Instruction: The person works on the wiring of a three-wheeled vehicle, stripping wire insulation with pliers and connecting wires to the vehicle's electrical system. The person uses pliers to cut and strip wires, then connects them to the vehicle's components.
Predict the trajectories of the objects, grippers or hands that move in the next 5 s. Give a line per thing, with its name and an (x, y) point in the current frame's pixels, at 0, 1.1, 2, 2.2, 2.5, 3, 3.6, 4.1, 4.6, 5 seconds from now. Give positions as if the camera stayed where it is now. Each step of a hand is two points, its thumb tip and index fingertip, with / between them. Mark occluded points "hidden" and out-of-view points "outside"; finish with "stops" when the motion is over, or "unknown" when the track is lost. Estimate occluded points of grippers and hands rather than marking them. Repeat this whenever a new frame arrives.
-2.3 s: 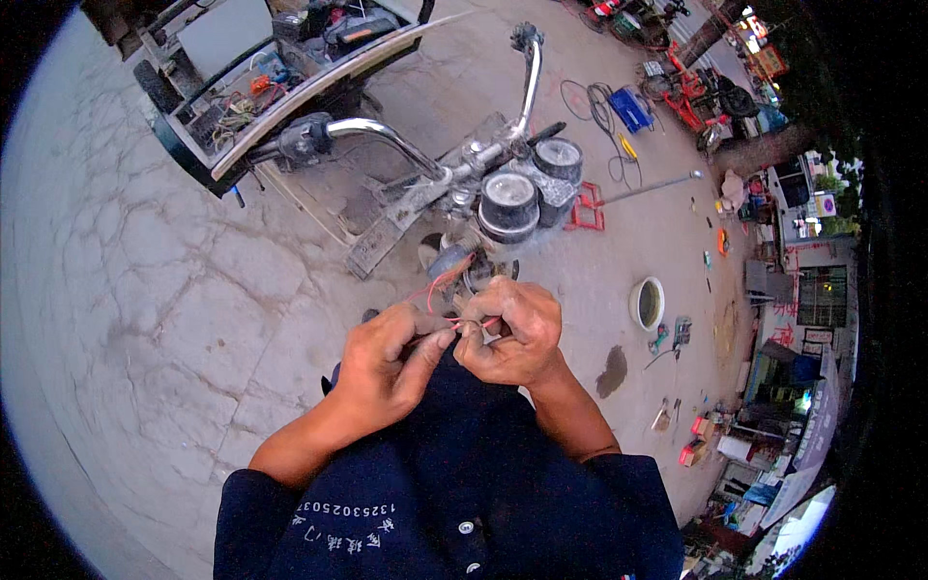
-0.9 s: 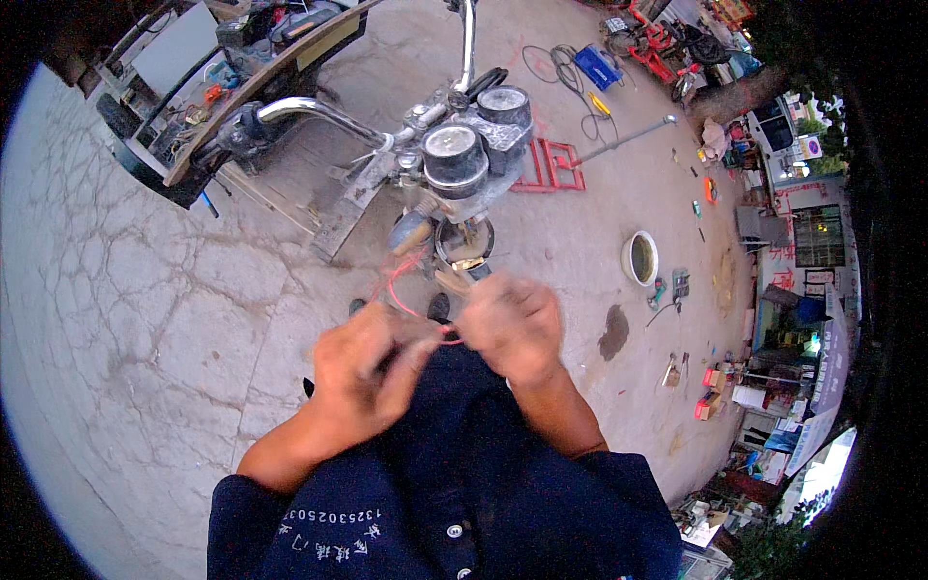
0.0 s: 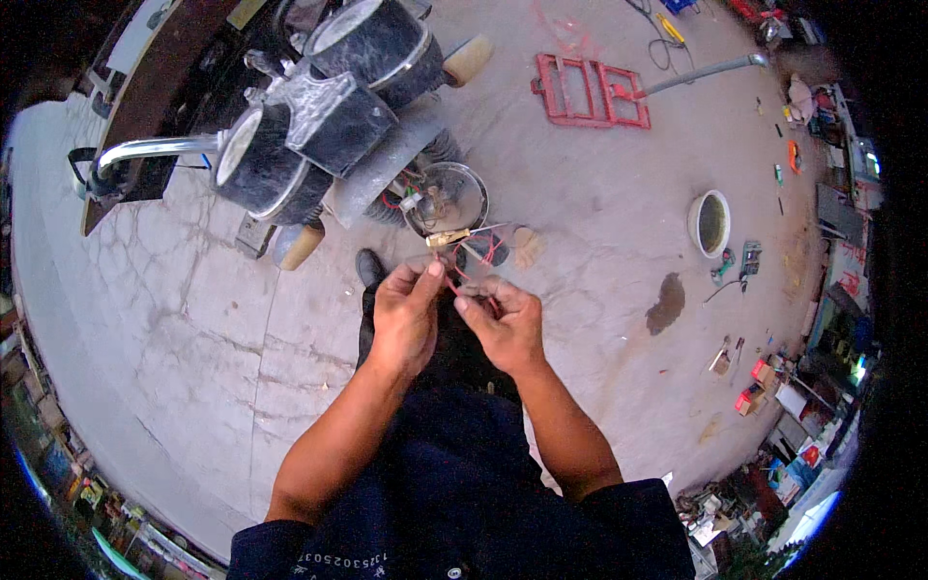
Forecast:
long red wire: (452, 286) (474, 189) (481, 214) (480, 215) (475, 213) (466, 215) (453, 230) (443, 241) (449, 244) (455, 242)
left hand: (434, 263)/(444, 261) (402, 201)/(402, 203) (404, 197)/(408, 200) (404, 200)/(407, 199) (399, 200)/(404, 196) (399, 197)/(409, 191) (398, 202)/(413, 191) (404, 209)/(412, 199) (409, 209)/(406, 188) (402, 207)/(404, 186)
right hand: (463, 299)/(465, 290) (457, 195)/(457, 194) (450, 175)/(454, 183) (450, 173)/(448, 180) (446, 173)/(441, 177) (445, 172)/(437, 179) (422, 207)/(416, 194) (423, 196)/(421, 194) stops

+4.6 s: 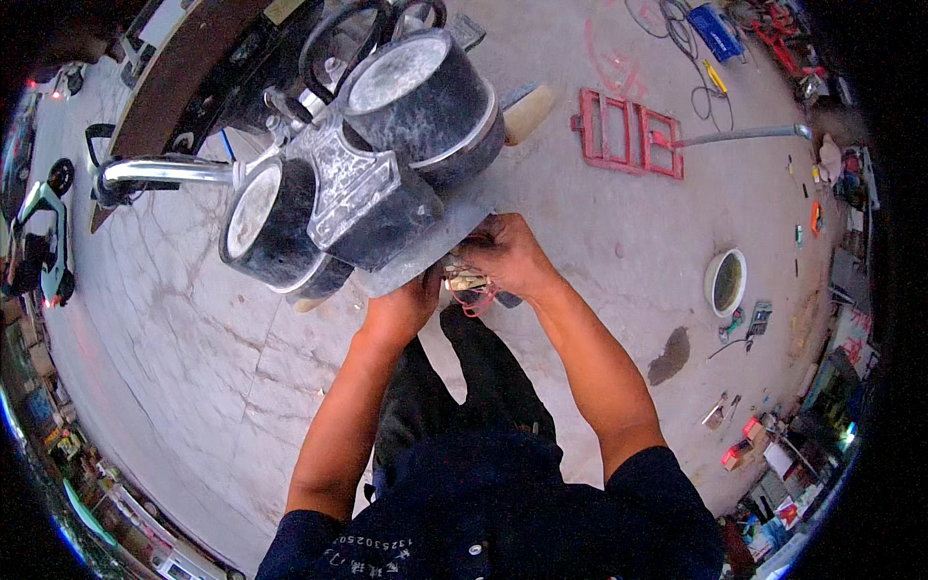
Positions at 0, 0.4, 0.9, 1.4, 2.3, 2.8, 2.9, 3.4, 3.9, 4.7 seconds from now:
long red wire: (473, 304) (478, 302) (476, 301) (484, 303) (490, 299) (490, 296) (479, 298) (475, 301) (481, 302) (488, 317)
left hand: (436, 261)/(436, 239) (429, 256)/(434, 235) (429, 257)/(430, 238) (430, 258)/(442, 236) (426, 250)/(440, 228) (419, 253)/(434, 228) (433, 256)/(441, 230) (450, 247)/(444, 235) (458, 234)/(456, 228) (437, 227)/(437, 217)
right hand: (458, 249)/(453, 244) (457, 250)/(449, 244) (459, 251)/(450, 240) (455, 254)/(449, 248) (460, 248)/(452, 242) (459, 250)/(457, 238) (465, 251)/(458, 237) (471, 249)/(466, 240) (480, 245)/(477, 245) (484, 263)/(478, 256)

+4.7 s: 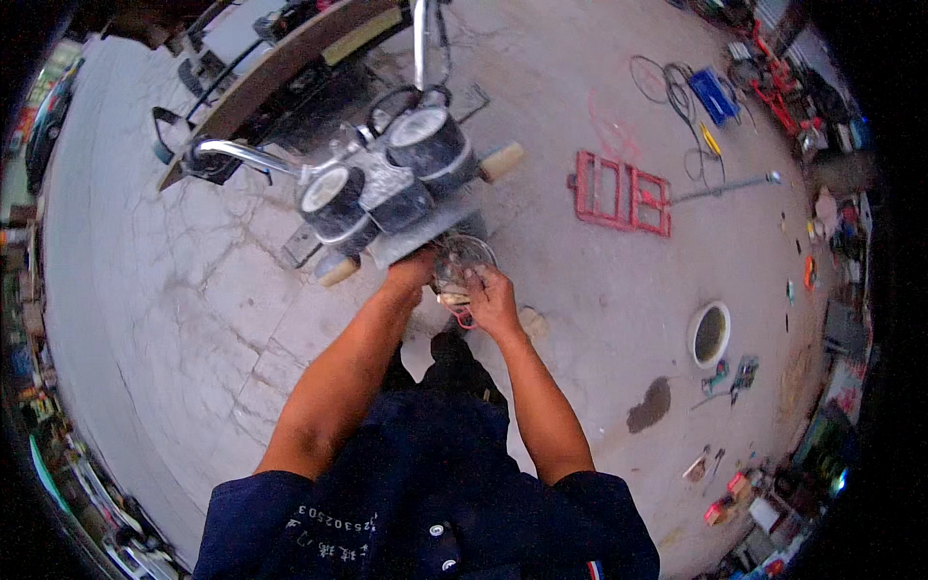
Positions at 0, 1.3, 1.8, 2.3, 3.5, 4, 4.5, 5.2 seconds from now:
long red wire: (464, 318) hidden hidden hidden (123, 150) (184, 101) (223, 138) (263, 174)
left hand: (433, 248)/(434, 241) (467, 218)/(463, 217) (287, 336)/(312, 324) (13, 344)/(11, 306) (121, 108)/(131, 112) (180, 83)/(180, 94) (218, 97)/(227, 103) (175, 141)/(176, 136)

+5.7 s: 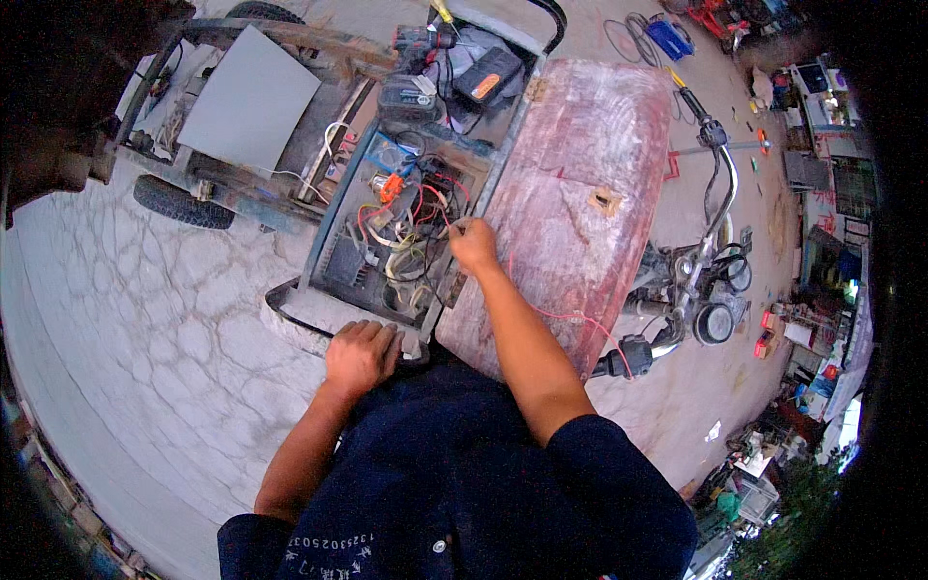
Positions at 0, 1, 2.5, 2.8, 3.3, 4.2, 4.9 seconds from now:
long red wire: (563, 316) (550, 315) (522, 340) (527, 341) (524, 336) (566, 334) (570, 334)
left hand: (398, 338)/(392, 331) (450, 252)/(456, 257) (409, 341)/(403, 341) (420, 343)/(415, 342) (401, 342)/(396, 349) (443, 325)/(435, 321) (396, 347)/(392, 342)
right hand: (452, 227)/(453, 229) (455, 255)/(458, 253) (714, 286)/(724, 277) (723, 285)/(732, 289) (717, 285)/(726, 292) (474, 299)/(473, 297) (459, 216)/(464, 220)

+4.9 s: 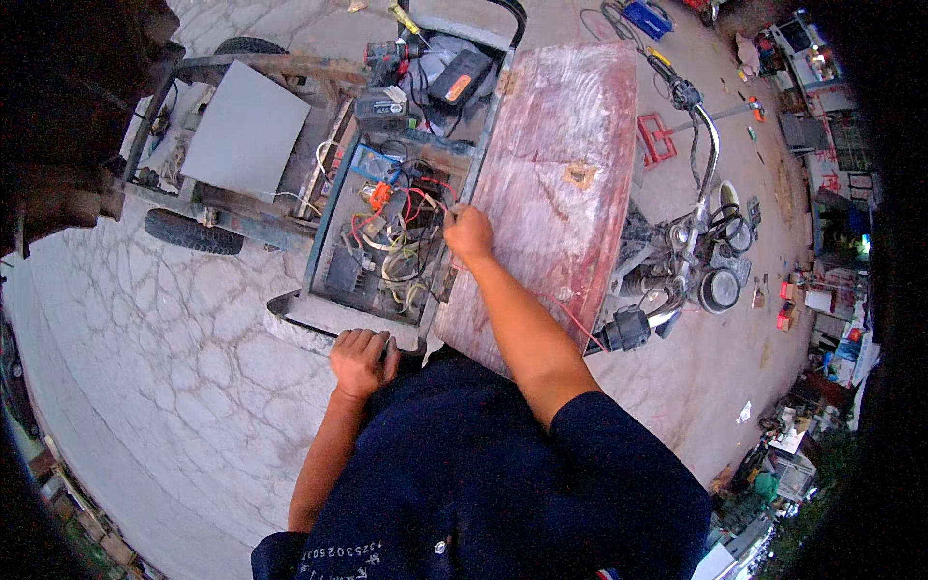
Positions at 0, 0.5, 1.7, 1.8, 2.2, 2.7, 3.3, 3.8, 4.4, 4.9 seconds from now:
long red wire: (571, 319) (565, 317) (563, 320) (563, 319) (522, 313) (511, 311) (511, 309) (509, 311) (547, 317) (552, 321)
left hand: (392, 342)/(387, 337) (391, 341)/(386, 337) (387, 342)/(384, 335) (386, 341)/(382, 335) (376, 343)/(375, 340) (369, 338)/(368, 333) (372, 338)/(370, 333) (369, 339)/(367, 334) (382, 341)/(381, 336) (384, 343)/(383, 336)
right hand: (447, 215)/(453, 218) (442, 216)/(447, 217) (440, 217)/(443, 217) (439, 217)/(442, 217) (434, 226)/(434, 229) (429, 226)/(432, 225) (430, 229)/(431, 225) (429, 228)/(429, 225) (437, 219)/(440, 223) (437, 220)/(441, 223)

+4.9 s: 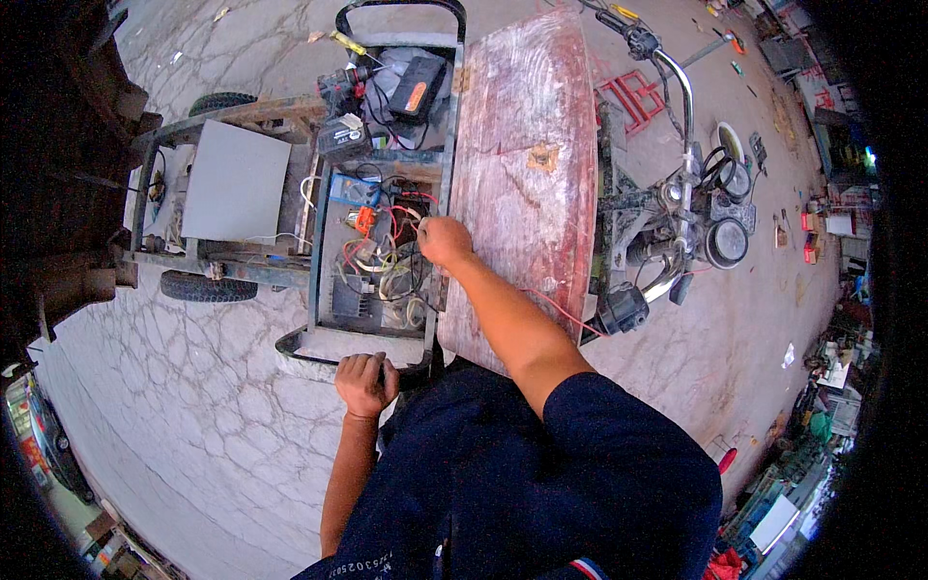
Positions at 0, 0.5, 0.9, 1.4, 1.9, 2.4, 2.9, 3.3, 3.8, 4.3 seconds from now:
long red wire: (557, 309) (558, 313) (556, 308) (556, 315) (556, 322) (513, 305) (521, 297) (528, 292) (520, 282) (526, 284)
left hand: (386, 362)/(383, 356) (386, 362)/(383, 356) (387, 361)/(384, 357) (404, 256)/(409, 266) (418, 240)/(423, 245) (408, 239)/(417, 242) (417, 239)/(420, 241) (425, 244)/(426, 247) stops
right hand: (421, 232)/(427, 234) (420, 237)/(426, 237) (420, 237)/(426, 236) (421, 240)/(427, 240) (427, 247)/(433, 248) (408, 256)/(412, 252) (618, 351)/(618, 345) (575, 352)/(574, 336) (585, 342)/(587, 331) (586, 350)/(586, 333)

